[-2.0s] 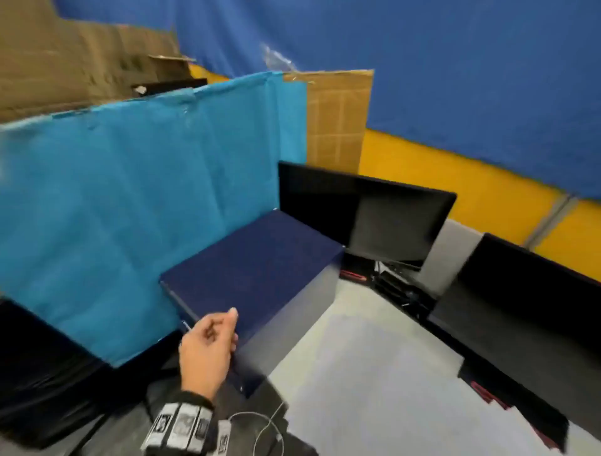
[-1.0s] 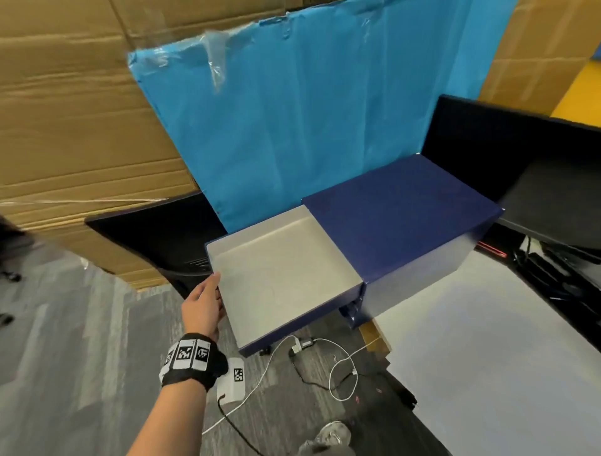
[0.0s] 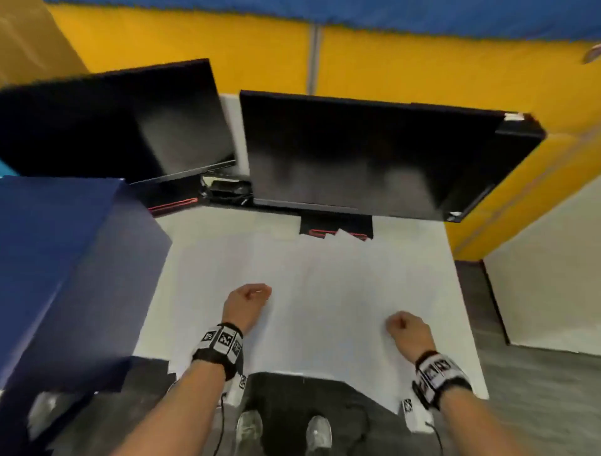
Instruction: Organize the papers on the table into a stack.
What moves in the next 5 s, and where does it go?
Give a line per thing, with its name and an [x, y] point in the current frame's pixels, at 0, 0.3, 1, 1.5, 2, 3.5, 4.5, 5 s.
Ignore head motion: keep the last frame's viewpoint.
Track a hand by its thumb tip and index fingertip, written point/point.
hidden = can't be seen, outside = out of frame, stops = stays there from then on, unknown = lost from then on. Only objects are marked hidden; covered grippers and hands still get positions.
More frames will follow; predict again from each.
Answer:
stack of white papers: [315, 310] [342, 308] [336, 306] [330, 308] [327, 308] [316, 310] [311, 313] [308, 300]
left hand: [269, 293]/[270, 292] [305, 281]/[299, 278] [301, 301]/[299, 307] [293, 315]/[286, 311] [265, 272]/[237, 278] [296, 286]/[287, 276] [232, 277]/[191, 282] [219, 237]/[214, 235]
right hand: [388, 326]/[386, 330] [401, 296]/[406, 294] [398, 313]/[422, 312] [382, 341]/[403, 334] [366, 279]/[379, 283] [348, 288]/[372, 286] [355, 309]/[383, 303] [322, 281]/[354, 263]

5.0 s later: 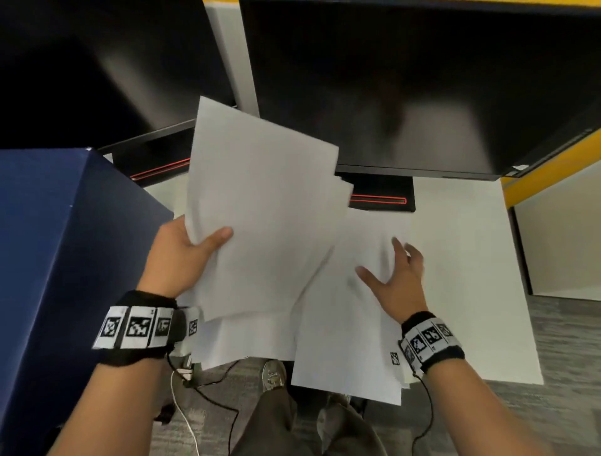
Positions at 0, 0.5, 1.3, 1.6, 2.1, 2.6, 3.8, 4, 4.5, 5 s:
stack of white papers: [347, 301] [331, 296] [338, 292] [337, 293] [341, 297] [320, 220] [336, 286] [334, 289] [327, 293] [320, 299]
left hand: [229, 228]/[222, 226] [298, 264]/[273, 258] [225, 260]/[180, 272] [231, 261]/[216, 268] [204, 225]/[195, 202] [260, 190]/[253, 171] [303, 288]/[280, 274] [284, 314]/[275, 310] [271, 242]/[251, 245] [277, 276]/[268, 269]
right hand: [359, 267]/[395, 240] [385, 275]/[409, 266] [376, 270]/[409, 260] [363, 288]/[399, 262] [346, 266]/[387, 242] [362, 235]/[377, 198] [370, 293]/[382, 288] [385, 312]/[397, 309] [368, 259]/[404, 256] [359, 284]/[389, 275]

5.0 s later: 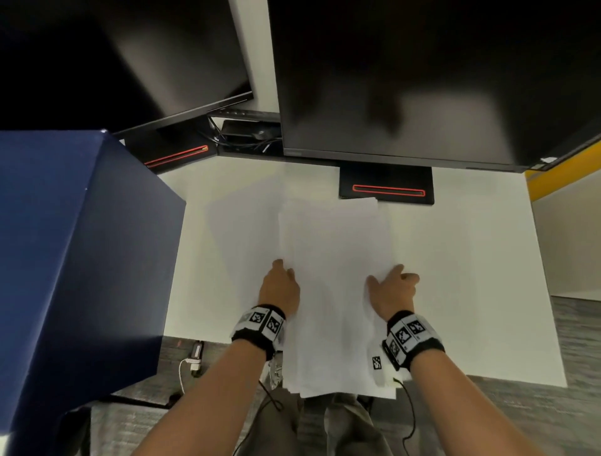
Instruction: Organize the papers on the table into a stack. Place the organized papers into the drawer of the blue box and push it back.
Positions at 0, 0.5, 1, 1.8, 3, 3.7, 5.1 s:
stack of white papers: [333, 291] [330, 293] [321, 290] [300, 282] [335, 206] [378, 226] [332, 301]
left hand: [290, 267]/[281, 260] [264, 241]/[236, 255] [246, 244]/[232, 243] [245, 230]/[240, 242] [263, 224]/[228, 267] [279, 237]/[281, 224] [292, 272]/[286, 273]
right hand: [374, 278]/[406, 269] [354, 286]/[397, 264] [359, 270]/[396, 259] [353, 260]/[372, 251] [389, 229]/[402, 206] [556, 243]/[508, 162] [374, 225]/[369, 228]

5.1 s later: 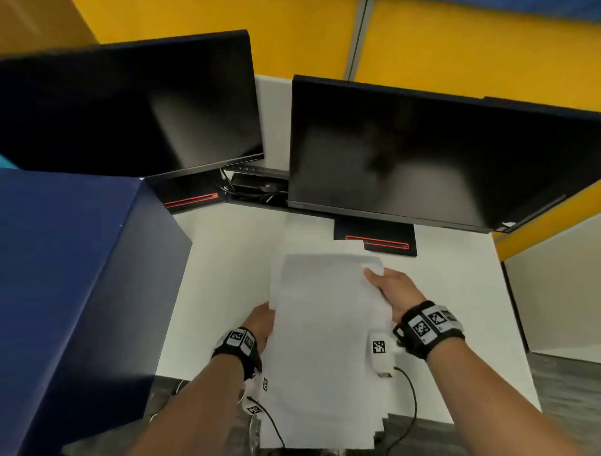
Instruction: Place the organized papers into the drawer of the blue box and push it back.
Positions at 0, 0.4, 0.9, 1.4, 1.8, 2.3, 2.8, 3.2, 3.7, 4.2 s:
stack of white papers: [327, 343] [321, 332] [353, 241] [359, 265] [349, 273] [355, 275] [344, 273] [342, 273] [354, 264] [356, 280]
left hand: [289, 313]/[282, 315] [304, 311]/[293, 298] [294, 270]/[289, 258] [321, 258]/[316, 241] [306, 235]/[285, 215] [300, 220]/[292, 206] [320, 267]/[308, 258] [314, 256]/[301, 240] [315, 253]/[310, 239] [300, 216]/[302, 223]
right hand: [366, 272]/[361, 274] [345, 286]/[358, 289] [386, 276]/[389, 259] [385, 271]/[398, 254] [389, 269]/[399, 251] [419, 220]/[413, 238] [372, 275]/[380, 260] [376, 274]/[387, 253] [388, 271]/[399, 259] [412, 233]/[402, 245]

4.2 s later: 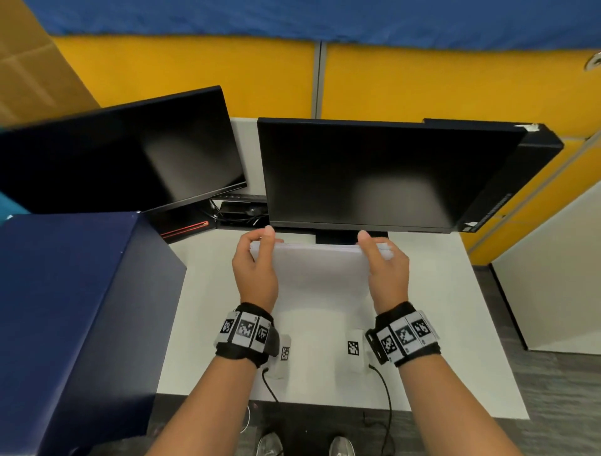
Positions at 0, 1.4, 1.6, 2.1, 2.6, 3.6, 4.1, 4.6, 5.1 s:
stack of white papers: [321, 277] [322, 280] [324, 282] [326, 282] [278, 250] [328, 286] [321, 293] [321, 291] [328, 267]
left hand: [268, 228]/[272, 234] [290, 264]/[264, 241] [277, 234]/[270, 231] [304, 286]/[285, 255] [250, 260]/[246, 263] [269, 297]/[264, 283] [270, 282]/[257, 273] [261, 278]/[255, 269] [275, 274]/[262, 259]
right hand: [362, 234]/[358, 245] [349, 282]/[360, 261] [370, 251]/[361, 256] [359, 263]/[364, 256] [380, 293]/[377, 258] [376, 298]/[382, 285] [375, 292]/[381, 284] [388, 275]/[388, 270] [377, 278]/[387, 265]

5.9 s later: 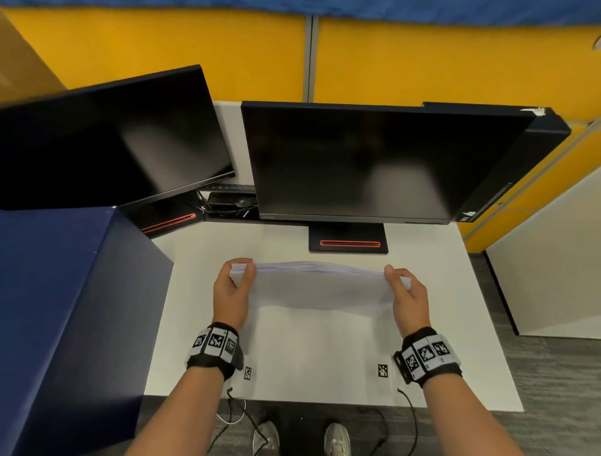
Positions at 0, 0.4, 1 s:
stack of white papers: [321, 287] [311, 274] [317, 256]
left hand: [254, 266]/[251, 261] [277, 240]/[272, 239] [288, 273]/[274, 253]
right hand: [389, 267]/[383, 280] [344, 298]/[350, 266] [348, 270]/[350, 260]

